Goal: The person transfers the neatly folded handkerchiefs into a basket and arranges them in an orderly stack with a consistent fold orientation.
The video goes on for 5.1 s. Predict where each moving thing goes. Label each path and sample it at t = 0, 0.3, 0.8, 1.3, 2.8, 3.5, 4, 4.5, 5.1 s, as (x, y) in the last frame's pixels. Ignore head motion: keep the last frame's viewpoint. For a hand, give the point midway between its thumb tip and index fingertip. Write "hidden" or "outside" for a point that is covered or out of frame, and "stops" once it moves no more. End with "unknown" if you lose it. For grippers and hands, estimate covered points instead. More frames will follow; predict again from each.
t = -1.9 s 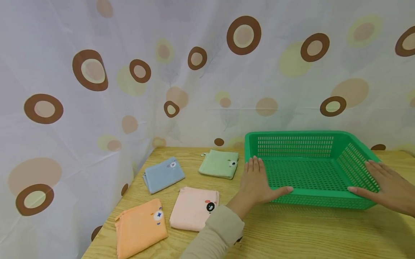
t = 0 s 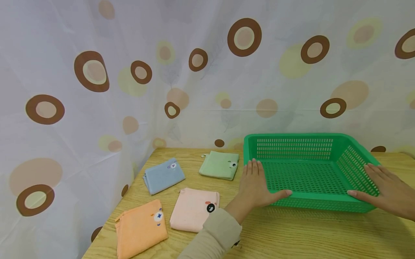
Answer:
green plastic basket: (309, 173) (309, 173) (309, 173) (309, 173) (307, 176) (307, 178) (307, 178) stops

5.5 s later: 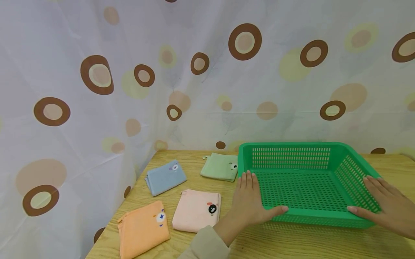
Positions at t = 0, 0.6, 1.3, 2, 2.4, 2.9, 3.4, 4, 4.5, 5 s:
green plastic basket: (305, 184) (305, 185) (305, 188) (302, 189) (301, 190) (300, 191) (297, 193) (295, 194) stops
right hand: (357, 186) (357, 187) (357, 190) (355, 192) (354, 194) (353, 196) (351, 198) (348, 201) stops

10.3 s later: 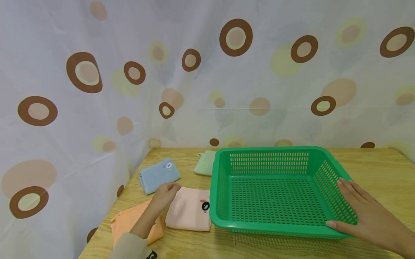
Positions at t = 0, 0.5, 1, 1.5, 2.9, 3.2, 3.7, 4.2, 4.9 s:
folded pink handkerchief: (189, 209) (189, 209) (189, 209) (189, 209) (192, 208) (193, 209) (193, 208) (192, 204) (190, 193)
left hand: (187, 183) (179, 183) (177, 188) (179, 191) (185, 193) (188, 197) (190, 198) (190, 188) (191, 180)

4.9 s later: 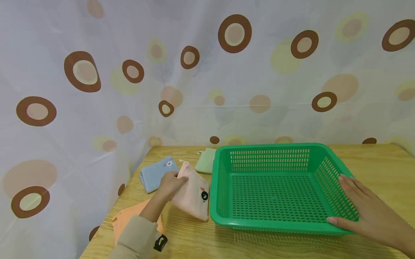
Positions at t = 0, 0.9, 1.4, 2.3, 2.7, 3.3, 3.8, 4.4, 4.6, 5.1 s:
folded pink handkerchief: (191, 191) (187, 172) (188, 165) (202, 162) (209, 164) (219, 167) (230, 173) (238, 178) (241, 181) (248, 187)
left hand: (192, 178) (187, 158) (187, 150) (199, 147) (205, 150) (213, 153) (222, 159) (230, 164) (232, 166) (240, 171)

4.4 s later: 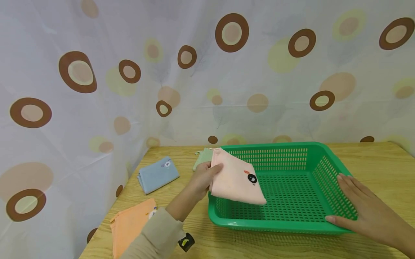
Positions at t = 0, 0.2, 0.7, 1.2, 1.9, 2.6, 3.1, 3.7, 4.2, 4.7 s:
folded pink handkerchief: (236, 178) (239, 181) (246, 187) (251, 193) (256, 197) (250, 204) stops
left hand: (228, 164) (230, 166) (238, 171) (244, 177) (249, 184) (238, 179) (238, 177) (229, 172) (217, 170) (210, 170)

